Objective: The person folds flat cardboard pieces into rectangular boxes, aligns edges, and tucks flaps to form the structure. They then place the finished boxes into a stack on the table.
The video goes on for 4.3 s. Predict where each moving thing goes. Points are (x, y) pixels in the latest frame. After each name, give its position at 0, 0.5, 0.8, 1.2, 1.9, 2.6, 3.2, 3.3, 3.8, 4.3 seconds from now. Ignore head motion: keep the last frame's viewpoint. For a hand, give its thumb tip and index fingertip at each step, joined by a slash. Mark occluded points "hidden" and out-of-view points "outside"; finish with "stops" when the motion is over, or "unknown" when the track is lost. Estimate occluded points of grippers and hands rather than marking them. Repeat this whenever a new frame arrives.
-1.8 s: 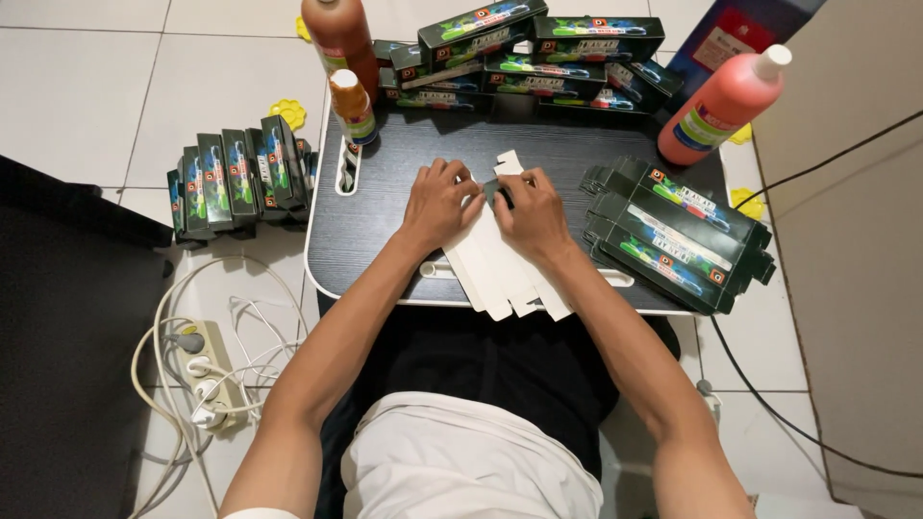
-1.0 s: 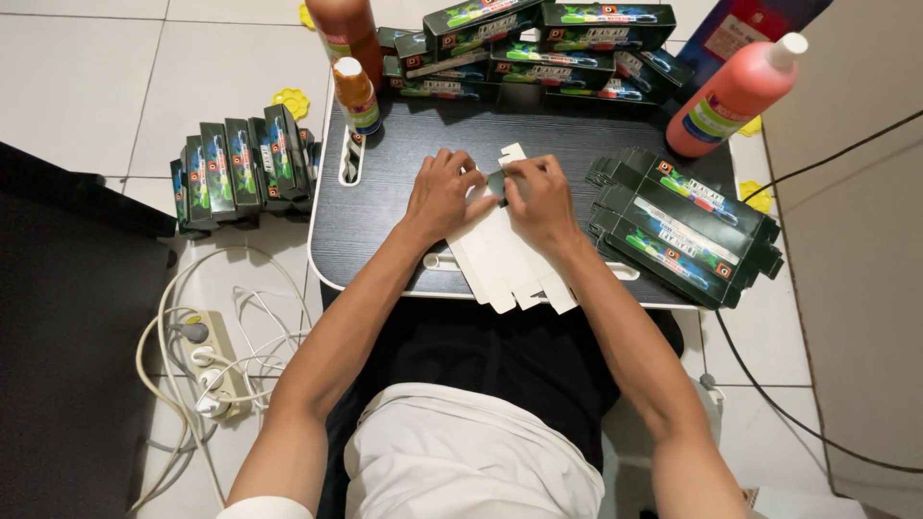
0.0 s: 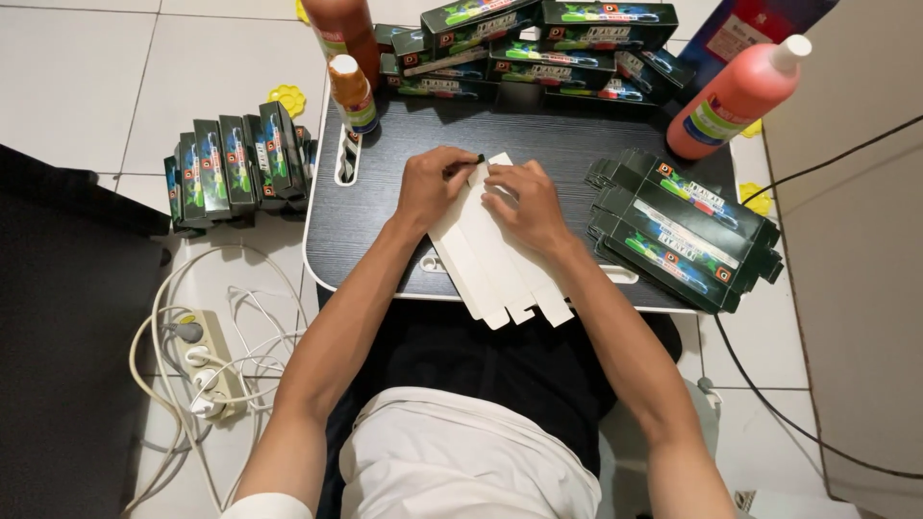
dark green printed cardboard box blank with white inside: (498, 242) (497, 243) (493, 235) (490, 239) (487, 238) (492, 235) (494, 245) (493, 252) (505, 184) (514, 155)
left hand: (470, 167)/(476, 156) (471, 163)/(473, 159) (459, 144)/(466, 141) (457, 147)/(467, 142) (490, 177)/(491, 177) (496, 183)/(490, 182) (488, 170)/(494, 166) (491, 169)/(499, 165) (449, 146)/(424, 113) (435, 151)/(430, 131)
right hand: (483, 196)/(485, 181) (486, 192)/(487, 179) (506, 177)/(523, 139) (502, 179)/(504, 155) (505, 182)/(508, 161) (503, 188)/(504, 173) (501, 191)/(508, 161) (503, 187)/(512, 152) (577, 145)/(581, 137) (660, 157)/(597, 120)

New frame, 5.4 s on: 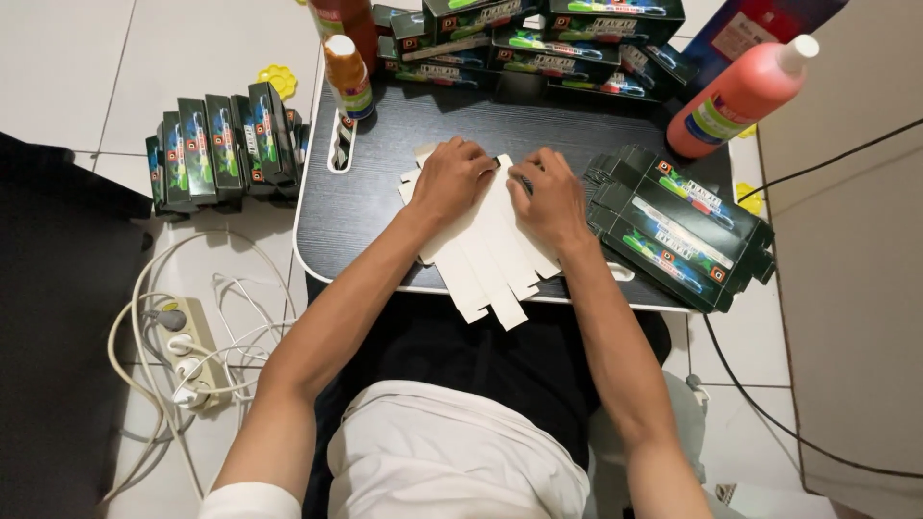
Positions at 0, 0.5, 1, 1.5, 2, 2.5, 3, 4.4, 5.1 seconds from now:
left hand: (489, 172)/(490, 171) (499, 182)/(487, 181) (501, 185)/(483, 187) (500, 183)/(483, 186) (498, 181)/(485, 181) (499, 164)/(505, 154) (487, 177)/(484, 140) (481, 178)/(478, 178) (490, 178)/(485, 178)
right hand: (513, 182)/(515, 175) (511, 184)/(493, 166) (509, 184)/(497, 162) (513, 180)/(496, 158) (515, 175)/(511, 155) (509, 173)/(531, 131) (523, 165)/(524, 154) (505, 184)/(498, 187) (499, 190)/(489, 181)

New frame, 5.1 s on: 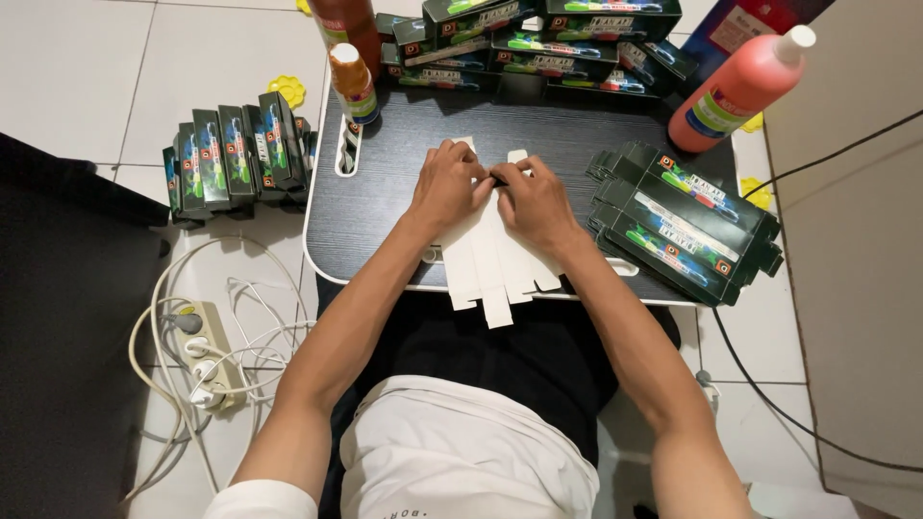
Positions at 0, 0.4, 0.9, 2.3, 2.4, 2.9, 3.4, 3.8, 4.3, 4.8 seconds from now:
left hand: (494, 177)/(489, 177) (493, 177)/(487, 178) (487, 180)/(481, 180) (499, 192)/(492, 189) (497, 195)/(490, 192) (489, 186)/(484, 184) (490, 184)/(477, 185) (489, 185)/(475, 185) (494, 204)/(477, 182) (496, 191)/(485, 187)
right hand: (503, 188)/(492, 180) (501, 186)/(492, 178) (506, 184)/(498, 173) (516, 164)/(514, 159) (508, 175)/(509, 170) (501, 187)/(489, 179) (496, 183)/(492, 173) (498, 184)/(491, 175) (512, 182)/(495, 171) (505, 184)/(494, 172)

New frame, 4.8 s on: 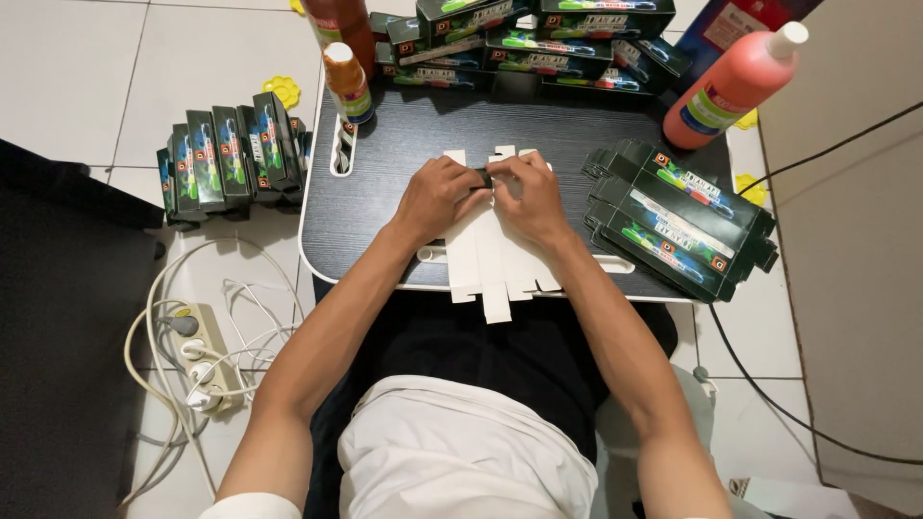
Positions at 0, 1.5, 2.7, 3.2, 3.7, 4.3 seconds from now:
dark green printed cardboard box blank with white inside: (499, 231) (509, 232) (517, 234) (517, 231) (518, 232) (499, 215)
left hand: (490, 191)/(479, 187) (469, 177)/(470, 169) (472, 184)/(466, 186) (473, 183)/(466, 185) (475, 192)/(468, 177) (451, 131)/(456, 139)
right hand: (500, 184)/(488, 172) (504, 162)/(507, 156) (481, 194)/(473, 178) (477, 191)/(476, 175) (485, 182)/(490, 175) (527, 144)/(554, 119)

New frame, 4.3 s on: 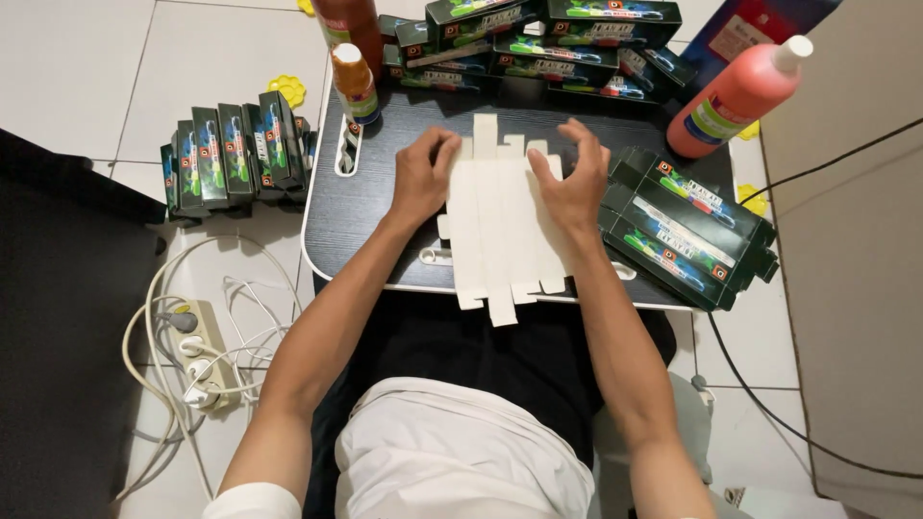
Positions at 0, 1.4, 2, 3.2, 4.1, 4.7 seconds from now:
dark green printed cardboard box blank with white inside: (503, 221) (524, 209) (532, 194) (504, 203) (496, 212) (498, 210)
left hand: (458, 137)/(462, 144) (532, 209)/(529, 161) (487, 258)/(499, 172) (496, 265)/(515, 220) (483, 173)/(481, 168) (473, 174)/(468, 164)
right hand: (532, 151)/(559, 127) (541, 162)/(560, 134) (552, 158)/(575, 137) (555, 174)/(556, 147) (519, 179)/(505, 169) (530, 181)/(521, 167)

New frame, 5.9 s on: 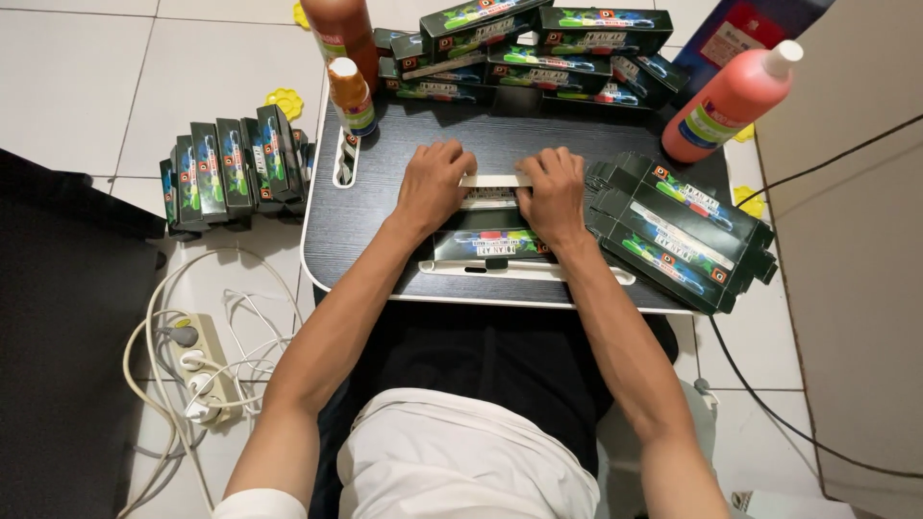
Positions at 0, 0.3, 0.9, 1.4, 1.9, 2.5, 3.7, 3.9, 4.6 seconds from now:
dark green printed cardboard box blank with white inside: (493, 219) (496, 222) (492, 221) (495, 219) (491, 221) (488, 212) (494, 212) (495, 209) (492, 196)
left hand: (467, 184)/(467, 172) (480, 206)/(463, 203) (481, 198)/(476, 194) (483, 203)/(474, 186) (468, 201)/(458, 176) (461, 178)/(451, 161) (475, 203)/(484, 184) (486, 210)/(485, 196) (466, 192)/(451, 179)
right hand: (522, 179)/(519, 170) (509, 206)/(519, 200) (500, 195)/(506, 186) (510, 190)/(507, 187) (508, 192)/(519, 172) (509, 200)/(530, 170) (503, 198)/(509, 182) (502, 198)/(507, 199) (545, 161)/(554, 147)

